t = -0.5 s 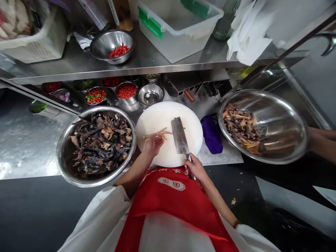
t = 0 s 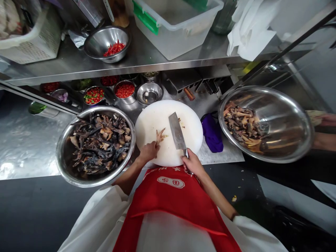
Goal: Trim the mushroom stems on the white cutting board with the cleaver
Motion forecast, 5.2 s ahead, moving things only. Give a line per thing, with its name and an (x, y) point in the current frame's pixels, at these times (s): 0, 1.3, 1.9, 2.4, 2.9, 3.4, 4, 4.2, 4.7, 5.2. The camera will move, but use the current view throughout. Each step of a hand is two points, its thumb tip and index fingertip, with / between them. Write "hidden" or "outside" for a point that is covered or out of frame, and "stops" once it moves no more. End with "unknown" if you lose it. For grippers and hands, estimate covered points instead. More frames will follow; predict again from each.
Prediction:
steel cleaver: (177, 132) (158, 128) (160, 124) (160, 130) (158, 130) (158, 129) (157, 130) (158, 130) (174, 125) (165, 128)
left hand: (159, 147)/(156, 147) (162, 150)/(163, 157) (163, 149)/(162, 155) (163, 146)/(160, 151) (161, 142)/(161, 142) (161, 142)/(161, 143) (161, 142)/(160, 143) (161, 142)/(160, 142) (162, 147)/(166, 139) (162, 146)/(167, 142)
right hand: (182, 157)/(181, 154) (167, 149)/(166, 143) (172, 147)/(169, 144) (171, 152)/(168, 144) (172, 151)/(169, 144) (171, 150)/(168, 144) (171, 150)/(169, 146) (171, 150)/(170, 147) (184, 147)/(181, 146) (178, 147)/(175, 143)

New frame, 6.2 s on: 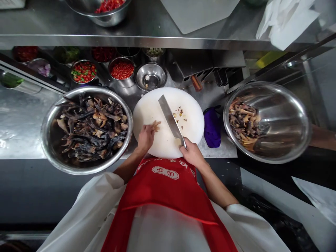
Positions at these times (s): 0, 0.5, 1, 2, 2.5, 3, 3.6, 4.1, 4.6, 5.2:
steel cleaver: (170, 118) (174, 141) (171, 142) (169, 140) (170, 142) (164, 135) (173, 134) (155, 116) (157, 107) (151, 115)
pale tan chicken foot: (154, 127) (155, 127) (154, 127) (153, 126) (153, 125) (148, 124) (154, 126) (148, 126) (151, 126) (155, 126)
left hand: (153, 131)/(154, 128) (151, 132)/(151, 134) (151, 133)/(152, 134) (152, 133)/(152, 132) (152, 133)/(152, 133) (151, 131)/(151, 132) (154, 131)/(155, 131) (146, 136)/(145, 134) (146, 131)/(149, 132) (149, 137)/(150, 134)
right hand: (181, 146)/(177, 140) (183, 173)/(180, 163) (177, 177)/(175, 168) (172, 165)/(172, 161) (179, 167)/(178, 163) (177, 157)/(177, 154) (179, 161)/(177, 153) (164, 148)/(163, 139) (162, 141)/(162, 133) (160, 141)/(159, 134)

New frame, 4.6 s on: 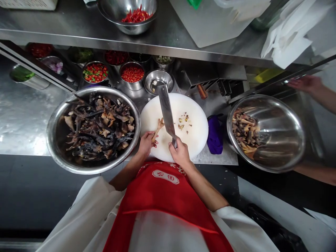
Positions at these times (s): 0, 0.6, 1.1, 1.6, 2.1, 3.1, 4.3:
steel cleaver: (167, 111) (159, 118) (160, 116) (159, 112) (156, 113) (157, 121) (191, 120)
left hand: (153, 132)/(155, 134) (156, 139)/(157, 137) (157, 139)/(157, 138) (157, 139)/(157, 137) (157, 139)/(157, 138) (160, 140)/(159, 138) (165, 139)/(167, 137)
right hand: (170, 144)/(170, 136) (167, 144)/(166, 137) (168, 143)/(166, 136) (168, 140)/(166, 135) (167, 141)/(164, 134) (166, 143)/(165, 138) (188, 151)/(186, 146)

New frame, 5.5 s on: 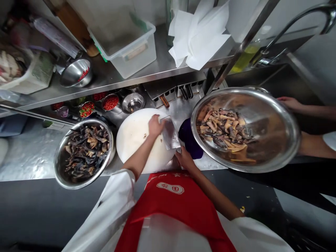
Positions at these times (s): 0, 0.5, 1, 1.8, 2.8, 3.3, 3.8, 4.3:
steel cleaver: (170, 134) (160, 132) (160, 142) (149, 123) (152, 132) (151, 131) stops
dark chicken foot: hidden hidden hidden hidden hidden hidden (86, 137) (108, 147)
pile of small trimmings: (152, 133) (152, 134) (155, 140) (138, 103) (134, 106) stops
left hand: (166, 120)/(162, 117) (147, 130)/(145, 125) (156, 141)/(153, 135) (132, 97)/(133, 99) (99, 140)/(100, 138) (110, 139)/(103, 135) (83, 133)/(85, 134) (111, 152)/(115, 148)
right hand: (176, 152)/(177, 150) (172, 147)/(173, 147) (171, 159)/(171, 158) (154, 139)/(157, 138) (157, 148)/(161, 147) stops

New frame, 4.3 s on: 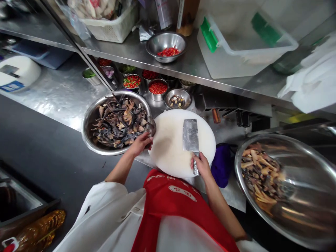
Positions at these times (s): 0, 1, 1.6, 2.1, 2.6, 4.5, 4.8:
steel cleaver: (191, 136) (183, 125) (177, 121) (183, 126) (175, 120) hidden (182, 124)
dark chicken foot: (149, 131) (173, 139) (170, 141) (166, 131) (170, 139) (178, 142) (179, 144)
left hand: (153, 138)/(153, 135) (166, 143)/(168, 143) (162, 139)/(164, 137) (163, 144)/(165, 141) (174, 157)/(175, 152) (173, 132)/(174, 130) (174, 134)/(176, 134)
right hand: (192, 155)/(194, 156) (189, 151)/(184, 148) (184, 145)/(180, 144) (187, 143)/(182, 146) (180, 137)/(175, 140) unknown

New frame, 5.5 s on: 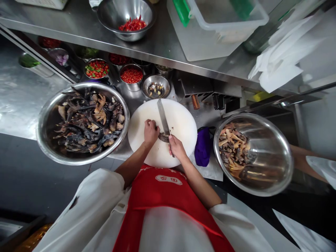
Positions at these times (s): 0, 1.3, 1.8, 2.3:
steel cleaver: hidden (154, 111) (147, 124) (146, 126)
dark chicken foot: (163, 137) (153, 133) (156, 131) (158, 131)
left hand: (156, 127)/(156, 122) (150, 146)/(150, 142) stops

